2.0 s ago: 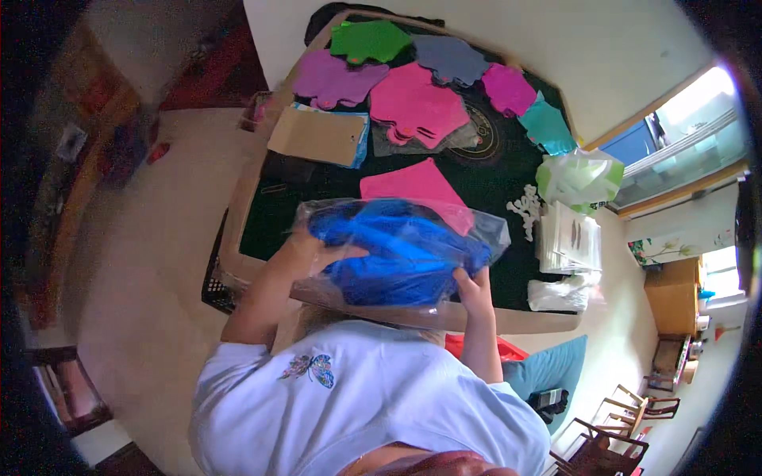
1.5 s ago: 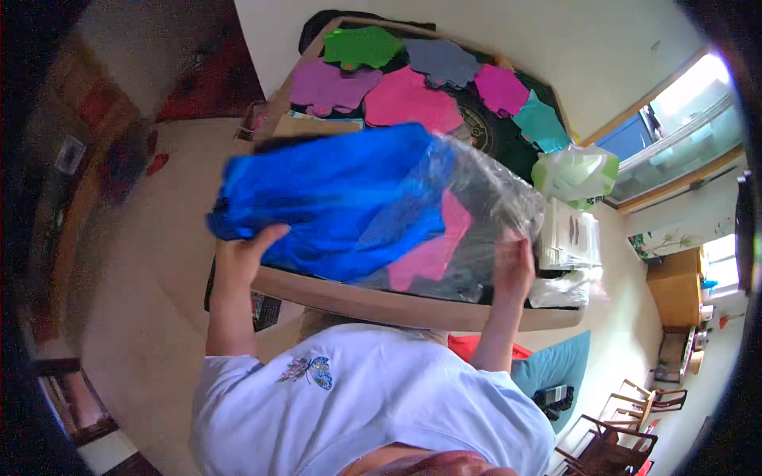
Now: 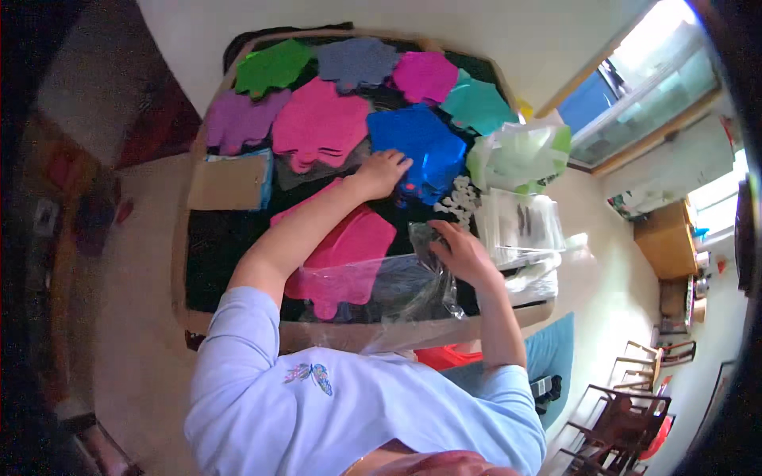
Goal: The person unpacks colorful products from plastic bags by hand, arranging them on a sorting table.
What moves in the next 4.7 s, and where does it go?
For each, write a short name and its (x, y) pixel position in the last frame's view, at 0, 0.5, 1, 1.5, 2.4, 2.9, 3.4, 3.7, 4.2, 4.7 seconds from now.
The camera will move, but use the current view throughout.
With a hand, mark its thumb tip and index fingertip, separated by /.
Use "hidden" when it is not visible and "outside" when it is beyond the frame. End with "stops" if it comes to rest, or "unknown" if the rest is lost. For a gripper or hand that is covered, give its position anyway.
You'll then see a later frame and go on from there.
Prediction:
stack of blue foil balloons: (419, 149) (388, 150) stops
clear plastic bag: (381, 297) (320, 249) (337, 267) stops
clear plastic bag: (316, 169) (316, 169) (316, 169) (303, 152) (303, 144) (306, 120) (170, 197) (147, 216) (220, 222) (187, 226)
stack of pink foil balloons: (320, 123) (320, 123) (317, 106) (315, 101) (324, 104) (337, 97) (320, 114) (321, 128) hidden hidden
stack of pink foil balloons: hidden hidden (318, 151) (310, 141) (312, 136) (314, 113) (180, 194) (149, 205) (243, 207) (216, 211)
left hand: (396, 176)/(406, 163) (301, 160)/(310, 144) (299, 137)/(310, 132) (300, 175)/(301, 160) (302, 128)/(301, 128) (331, 138)/(332, 125) (161, 237)/(156, 214) (138, 249)/(131, 230) (217, 279)/(205, 242) (167, 237)/(177, 210)
right hand: (435, 246)/(434, 224) (363, 188)/(346, 175) (329, 136)/(325, 124) (332, 119)/(337, 118) (335, 129)/(334, 119) (354, 103)/(354, 89) (339, 138)/(330, 125) (342, 164)/(328, 149) (349, 147)/(313, 147) (282, 190)/(271, 168)

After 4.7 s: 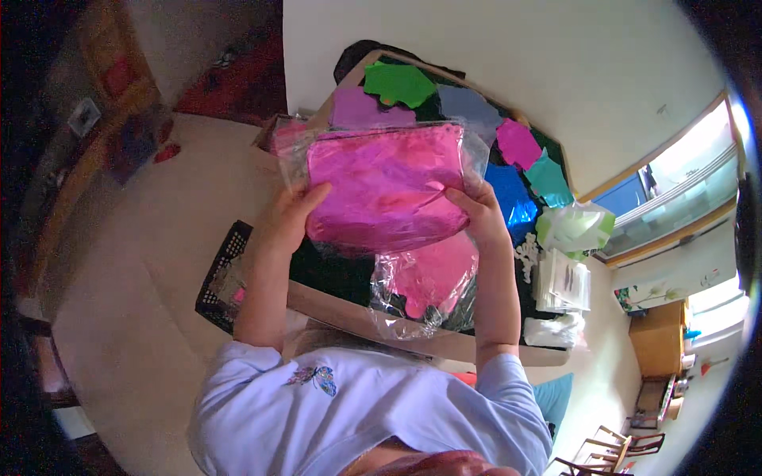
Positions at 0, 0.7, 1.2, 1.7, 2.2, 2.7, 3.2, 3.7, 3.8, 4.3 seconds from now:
clear plastic bag: (383, 184) (380, 205) (354, 206) (370, 240) (355, 209) (353, 201) (353, 183) (332, 178) (338, 194) (362, 157)
stack of pink foil balloons: (385, 186) (383, 206) (349, 208) (360, 237) (330, 208) (333, 200) (359, 187) (318, 178) (294, 185) (332, 163)
left hand: (322, 185)/(326, 168) (318, 198)/(323, 192) (264, 196)/(268, 189) (273, 207)/(270, 184) (251, 187)/(247, 166) (244, 191)/(241, 177) (259, 185)/(258, 165) (232, 182)/(229, 173) (228, 180)/(226, 172) (237, 165)/(230, 146)
right hand: (449, 194)/(444, 173) (476, 162)/(472, 158) (518, 150)/(506, 140) (479, 236)/(473, 225) (524, 242)/(513, 185) (438, 216)/(432, 220) (444, 226)/(405, 196) (474, 213)/(464, 219) (508, 222)/(496, 225) (499, 175)/(493, 169)

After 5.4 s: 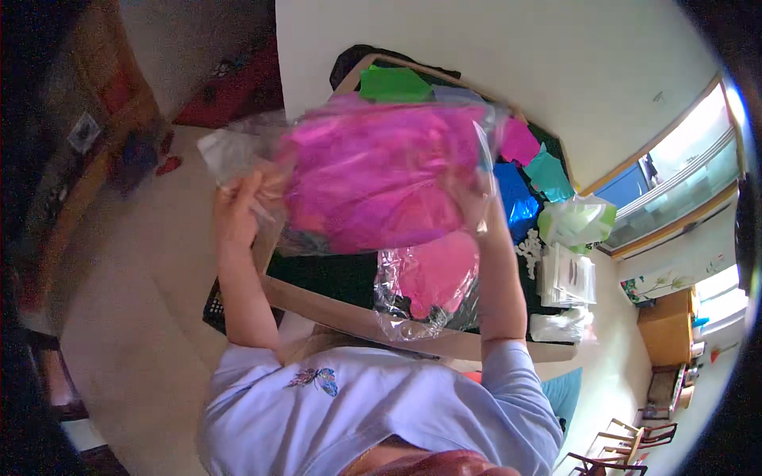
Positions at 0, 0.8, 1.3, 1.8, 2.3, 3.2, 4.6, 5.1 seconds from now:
clear plastic bag: (351, 176) (253, 194) (245, 194) (267, 190) (293, 192) (306, 191) (308, 195) (256, 193)
stack of pink foil balloons: (387, 173) (455, 160) (432, 163) (429, 148) stops
thin stack of pink foil balloons: hidden (256, 192) (259, 193) (278, 190) (305, 200) (313, 206) (320, 214) (371, 195)
left hand: (252, 175)/(255, 164) (184, 209)/(189, 201) (192, 196)/(200, 189) (213, 189)/(225, 176) (227, 178)/(238, 174) (235, 176)/(247, 167) (241, 168)/(248, 166) (183, 182)/(190, 183)
right hand: (447, 182)/(445, 169) (494, 155)/(491, 152) (454, 157)/(454, 153) (364, 168)/(355, 161) (356, 170)/(342, 167) (359, 197)/(341, 188) (350, 207)/(337, 189) (411, 175)/(410, 164)

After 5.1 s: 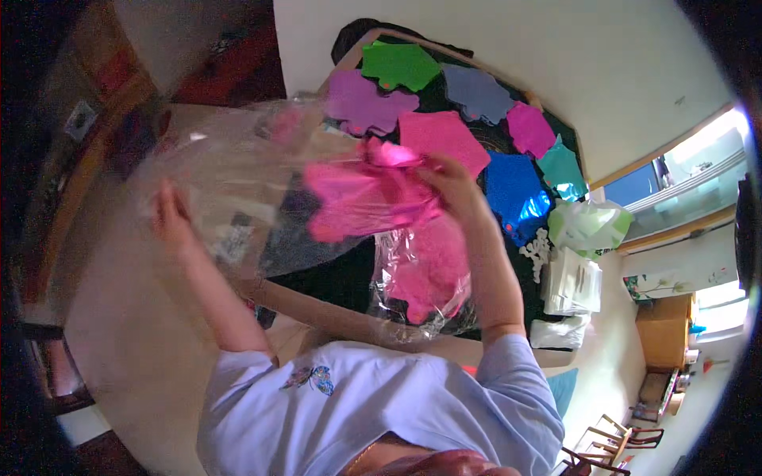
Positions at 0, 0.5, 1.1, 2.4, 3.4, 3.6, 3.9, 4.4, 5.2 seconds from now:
clear plastic bag: (426, 280) (426, 280) (426, 280) (426, 280) (426, 280) (426, 280) (442, 275) (439, 274) (465, 304)
clear plastic bag: (244, 190) (230, 190) (232, 199) (267, 203) (431, 273) (431, 271) (432, 272) (438, 272) (462, 299)
thin stack of pink foil balloons: (371, 193) (438, 156) (440, 148) (446, 152) stops
left hand: (165, 184)/(172, 183) (145, 211)/(145, 205) (145, 217)/(145, 209) (194, 211)/(187, 205) (375, 244)/(372, 231) (382, 246)/(365, 224) (377, 253)/(361, 233) (369, 250)/(367, 241) (445, 284)/(470, 253)
right hand: (417, 174)/(416, 159) (462, 144)/(469, 129) (417, 154)/(415, 133) (400, 132)/(382, 131) (538, 253)/(526, 235) (512, 257)/(519, 227) (493, 248)/(509, 221) (512, 270)/(510, 262) (527, 268)/(532, 276)

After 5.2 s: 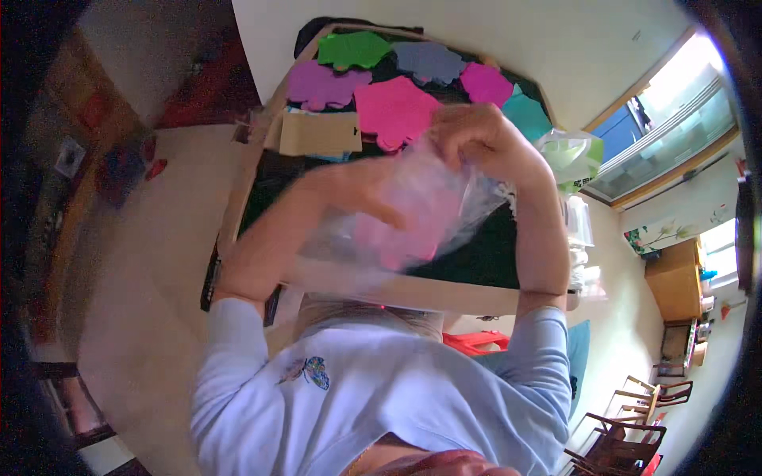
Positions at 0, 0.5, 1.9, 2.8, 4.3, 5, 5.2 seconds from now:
clear plastic bag: (405, 214) (403, 228) (387, 193) (360, 196) (341, 180) (383, 240) (373, 249)
clear plastic bag: (405, 214) (403, 228) (388, 193) (360, 196) (342, 181) (383, 240) (373, 249)
left hand: (385, 203)/(407, 170) (419, 220)/(423, 214) (372, 175)/(373, 164) (372, 191)/(377, 183) (345, 176)/(361, 208) (393, 258)/(369, 269) (364, 255)/(352, 253)
right hand: (464, 166)/(472, 173) (414, 206)/(397, 182) (413, 179)/(405, 178) (372, 240)/(361, 222) (389, 275)/(386, 251) (381, 226)/(391, 221) (383, 254)/(390, 250)

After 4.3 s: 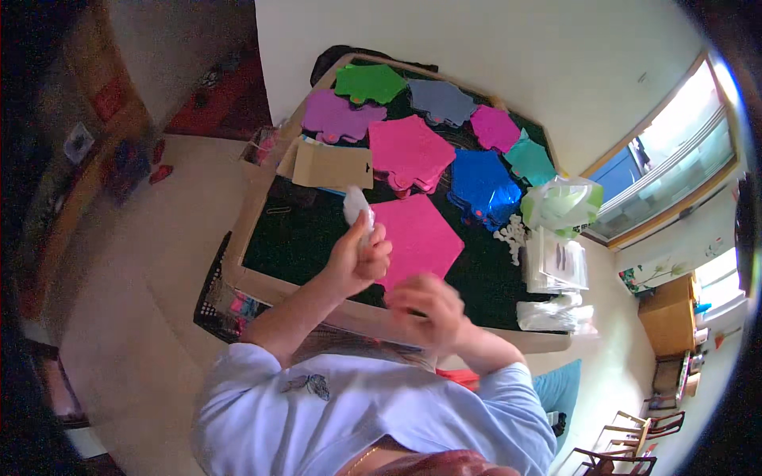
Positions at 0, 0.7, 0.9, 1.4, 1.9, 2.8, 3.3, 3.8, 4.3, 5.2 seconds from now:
clear plastic bag: (360, 217) (392, 277) (379, 284) (381, 270) (396, 263) (272, 158) (277, 132) hidden hidden hidden
clear plastic bag: (360, 217) (392, 277) (379, 284) (381, 270) (396, 263) (272, 158) (277, 132) hidden hidden hidden
left hand: (363, 212)/(375, 244) (401, 294)/(377, 303) (370, 288)/(358, 286) (402, 252)/(377, 254) (402, 266)/(408, 241) (258, 166)/(255, 166) (272, 140)/(267, 140) (269, 145)/(266, 154) (275, 141)/(268, 137) (247, 132)/(247, 130)
right hand: (399, 311)/(399, 289) (391, 263)/(401, 259) (388, 290)/(395, 286) (367, 289)/(390, 305) (415, 255)/(416, 295) (446, 240)/(446, 240) (443, 244)/(442, 242) (439, 249)/(439, 247) (440, 250)/(438, 249) (437, 222)/(436, 219)

